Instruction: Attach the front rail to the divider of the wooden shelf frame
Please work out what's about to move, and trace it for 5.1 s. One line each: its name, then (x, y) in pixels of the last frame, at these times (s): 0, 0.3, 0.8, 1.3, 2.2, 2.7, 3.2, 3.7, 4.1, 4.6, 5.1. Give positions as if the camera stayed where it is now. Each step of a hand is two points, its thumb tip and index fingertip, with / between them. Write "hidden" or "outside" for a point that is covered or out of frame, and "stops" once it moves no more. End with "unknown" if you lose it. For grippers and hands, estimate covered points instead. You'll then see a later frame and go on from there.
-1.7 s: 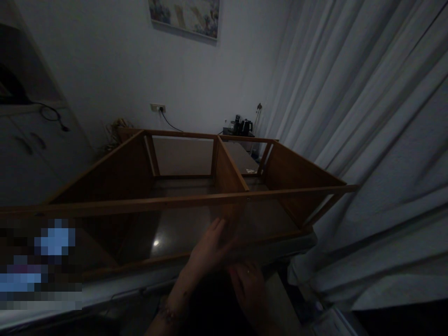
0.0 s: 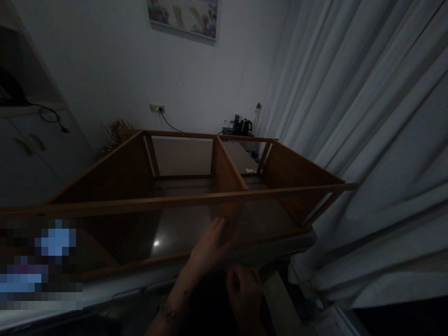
right hand: (235, 270)/(231, 275) (235, 271)/(232, 273) (236, 275)/(234, 269) (240, 278)/(232, 266) (241, 272)/(232, 260) stops

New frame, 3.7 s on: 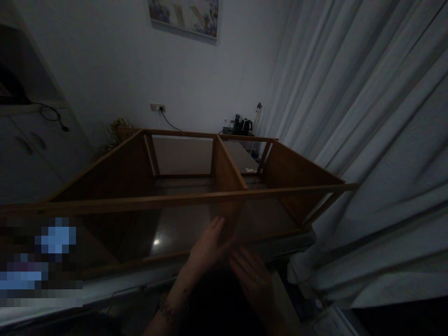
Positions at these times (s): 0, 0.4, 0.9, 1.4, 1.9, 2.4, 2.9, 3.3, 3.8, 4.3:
left hand: (234, 238)/(229, 221) (234, 237)/(230, 221) (233, 238)/(226, 220) (233, 238)/(227, 224) (225, 244)/(227, 223) stops
right hand: (242, 271)/(229, 260) (242, 271)/(229, 260) (239, 271)/(230, 260) (239, 270)/(230, 259) (238, 269)/(228, 258) (237, 269)/(228, 258) (240, 267)/(234, 256) (238, 268)/(234, 258) (234, 267)/(237, 276) (235, 268)/(235, 274)

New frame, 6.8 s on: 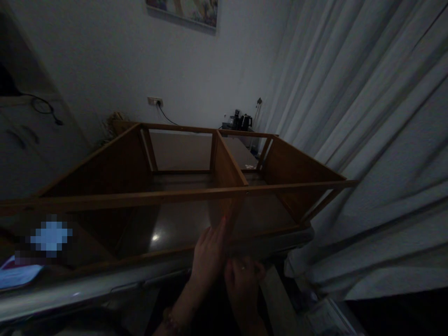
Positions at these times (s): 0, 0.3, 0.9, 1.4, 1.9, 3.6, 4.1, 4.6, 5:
left hand: (225, 238)/(227, 226) (226, 239)/(227, 226) (225, 239)/(227, 226) (226, 239)/(227, 226) (225, 239)/(227, 223) (235, 240)/(226, 219) (234, 241)/(226, 219) (232, 239)/(226, 219) (225, 240)/(226, 220)

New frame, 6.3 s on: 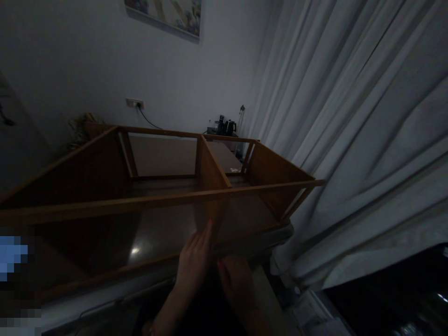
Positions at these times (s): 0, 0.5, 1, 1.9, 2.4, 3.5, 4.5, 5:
right hand: (222, 264)/(220, 271) (223, 264)/(219, 271) (222, 262)/(219, 268) (221, 262)/(217, 265) (220, 263)/(224, 255) (217, 270)/(210, 257) (215, 268)/(208, 258) (223, 264)/(217, 253)

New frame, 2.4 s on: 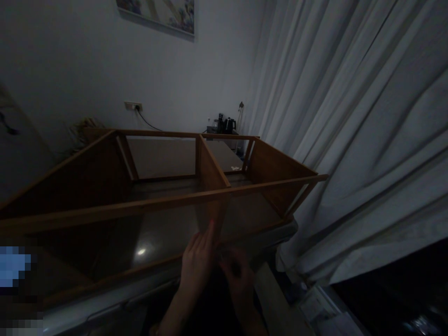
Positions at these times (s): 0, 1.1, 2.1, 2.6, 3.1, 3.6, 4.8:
right hand: (223, 263)/(227, 254) (221, 270)/(213, 257) (219, 268)/(212, 258) (227, 264)/(220, 253) (227, 265)/(224, 260) (224, 265)/(223, 272) (225, 262)/(218, 272)

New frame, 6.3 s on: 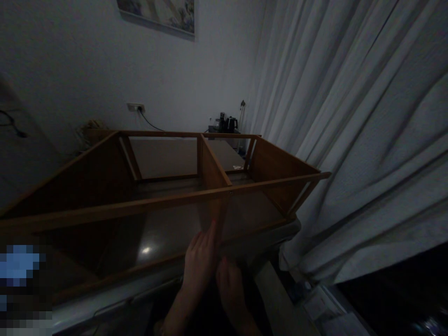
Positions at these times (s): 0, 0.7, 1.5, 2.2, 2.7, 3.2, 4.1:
right hand: (223, 263)/(213, 264) (224, 264)/(216, 268) (223, 262)/(216, 277) (222, 263)/(215, 277) (221, 266)/(215, 277) (224, 261)/(218, 282) (226, 257)/(214, 276)

